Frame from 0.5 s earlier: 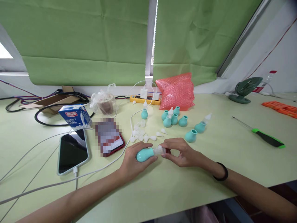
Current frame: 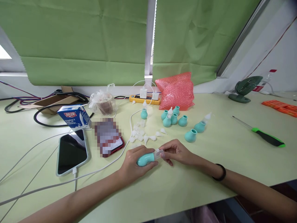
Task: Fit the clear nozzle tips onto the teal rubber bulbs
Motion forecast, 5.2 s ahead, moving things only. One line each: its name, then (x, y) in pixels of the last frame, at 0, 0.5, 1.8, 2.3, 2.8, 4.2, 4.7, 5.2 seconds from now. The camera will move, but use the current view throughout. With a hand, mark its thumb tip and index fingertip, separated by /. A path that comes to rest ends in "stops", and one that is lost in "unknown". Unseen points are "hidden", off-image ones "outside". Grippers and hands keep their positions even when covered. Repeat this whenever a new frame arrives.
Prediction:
teal rubber bulb: (146, 159) (147, 159) (139, 149) (140, 152) (141, 157) (152, 118) stops
clear plastic connector tube: (159, 154) (157, 152) (153, 144) (153, 147) (153, 150) (153, 111) stops
translucent nozzle tip: (153, 138) (153, 138) (161, 139) (159, 144) (160, 146) (154, 107) stops
left hand: (157, 162)/(155, 153) (155, 159)/(154, 150) (151, 150)/(148, 144) (152, 152)/(150, 147) (153, 157)/(151, 150) (145, 150)/(150, 147) (146, 152)/(153, 151) (140, 149)/(148, 142)
right hand: (161, 155)/(159, 160) (159, 149)/(161, 158) (161, 142)/(159, 137) (160, 145)/(165, 145) (160, 147)/(167, 149) unknown

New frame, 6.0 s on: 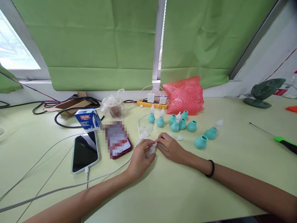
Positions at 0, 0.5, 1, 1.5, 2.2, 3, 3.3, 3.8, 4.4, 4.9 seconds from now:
left hand: (153, 154)/(157, 145) (154, 153)/(156, 146) (152, 154)/(156, 146) (153, 144)/(155, 148) (155, 152)/(156, 147) (156, 151)/(154, 147) (155, 150)/(154, 146) (154, 148)/(155, 144) (156, 152)/(156, 146) (157, 152)/(158, 148)
right hand: (158, 145)/(155, 144) (159, 148)/(158, 147) (159, 145)/(156, 144) (159, 151)/(156, 152) (158, 149)/(156, 150) (159, 150)/(154, 145) (159, 149)/(154, 144) (157, 153)/(154, 143) (159, 152)/(157, 144) (159, 151)/(157, 147)

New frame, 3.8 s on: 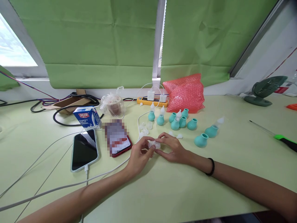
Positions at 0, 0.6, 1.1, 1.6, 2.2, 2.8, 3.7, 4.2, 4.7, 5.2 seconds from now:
teal rubber bulb: (183, 122) (183, 122) (183, 122) (183, 122) (183, 122) (182, 122) (169, 148) (172, 151) (172, 153) (172, 155)
clear plastic connector tube: (154, 144) (156, 146) (157, 146) (156, 147) (157, 147) (156, 147) (155, 142) (159, 149) (159, 152) (162, 158)
left hand: (154, 146)/(155, 142) (157, 150)/(157, 144) (158, 150)/(158, 147) (158, 150)/(156, 147) (158, 150)/(157, 145) (154, 151)/(155, 144) (154, 147)/(155, 138) (156, 149)/(159, 146) (159, 155)/(161, 149) (162, 163)/(167, 156)
right hand: (157, 151)/(154, 141) (159, 150)/(157, 143) (159, 149)/(157, 145) (159, 150)/(156, 145) (159, 150)/(157, 142) (184, 120)/(184, 114) (164, 151)/(163, 145) (164, 154)/(166, 149) (167, 156)/(166, 152) (169, 168)/(169, 163)

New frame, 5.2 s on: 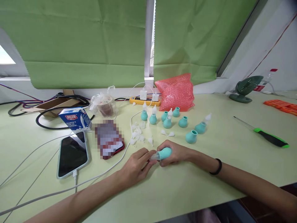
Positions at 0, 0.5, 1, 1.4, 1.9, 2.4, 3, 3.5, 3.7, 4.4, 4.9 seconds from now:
teal rubber bulb: (164, 154) (167, 143) (167, 147) (165, 147) (164, 149) (162, 150) (169, 143) (176, 130) stops
clear plastic connector tube: (154, 157) (162, 133) (160, 140) (153, 143) (153, 145) (152, 146) (160, 139) (179, 123) stops
translucent nozzle tip: hidden hidden hidden (145, 140) (146, 142) (146, 143) (154, 137) (181, 119) stops
left hand: (153, 162)/(158, 155) (142, 147)/(154, 137) (146, 145)/(148, 144) (149, 139)/(147, 139) (149, 142)/(149, 142) (148, 142)/(148, 145) (149, 146)/(150, 141) (147, 150)/(153, 147) (150, 158)/(158, 154) (152, 162)/(159, 160) (152, 163)/(159, 161)
right hand: (161, 167)/(161, 161) (161, 136)/(161, 140) (159, 144)/(159, 146) (155, 150)/(158, 152) (154, 152)/(156, 153) (153, 152)/(157, 155) (159, 143)/(160, 141) (176, 115)/(178, 118) (174, 117)/(179, 123) (185, 110)/(188, 116) (185, 111)/(189, 120)

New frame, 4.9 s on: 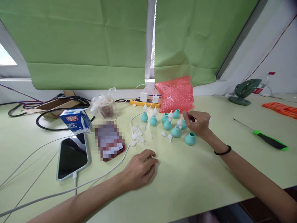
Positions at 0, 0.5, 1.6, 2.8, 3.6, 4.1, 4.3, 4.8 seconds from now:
clear plastic connector tube: hidden hidden hidden (154, 147) (152, 149) (153, 151) (152, 151) (151, 153)
left hand: (153, 165)/(160, 163) (153, 166)/(160, 164) (152, 161)/(155, 149) (147, 156)/(153, 154) (148, 151)/(150, 150) (149, 151)/(151, 151) (149, 153)/(151, 153) (153, 154)/(151, 154)
right hand: (185, 114)/(190, 122) (185, 121)/(185, 124) (158, 144)/(151, 140) (154, 149)/(152, 146) (157, 152)/(151, 147) (156, 155)/(151, 150) (155, 155)/(150, 150) (155, 155)/(151, 153)

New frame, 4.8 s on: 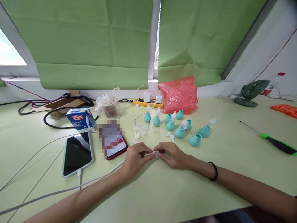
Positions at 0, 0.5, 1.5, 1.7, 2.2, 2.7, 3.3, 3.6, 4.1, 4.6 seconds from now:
teal rubber bulb: (195, 141) (195, 141) (195, 141) (195, 141) (195, 141) (195, 141) (195, 141) (195, 143) (165, 157) (168, 157)
clear plastic connector tube: (155, 154) (154, 154) (153, 157) (152, 153) (152, 156) (151, 155) (148, 151) (149, 149) (151, 149) (156, 154)
left hand: (156, 155)/(154, 154) (155, 155)/(155, 152) (155, 158)/(155, 157) (154, 157)/(155, 150) (155, 159)/(155, 155) (158, 160)/(156, 155) (154, 154)/(153, 147) (151, 153)/(153, 146) (151, 148)/(150, 151) (154, 150)/(152, 147)
right hand: (158, 155)/(154, 153) (158, 159)/(155, 153) (157, 157)/(155, 157) (157, 156)/(154, 153) (158, 157)/(153, 152) (159, 160)/(155, 155) (197, 137)/(199, 129) (195, 144)/(197, 140) (162, 161)/(164, 154) (161, 159)/(162, 153)

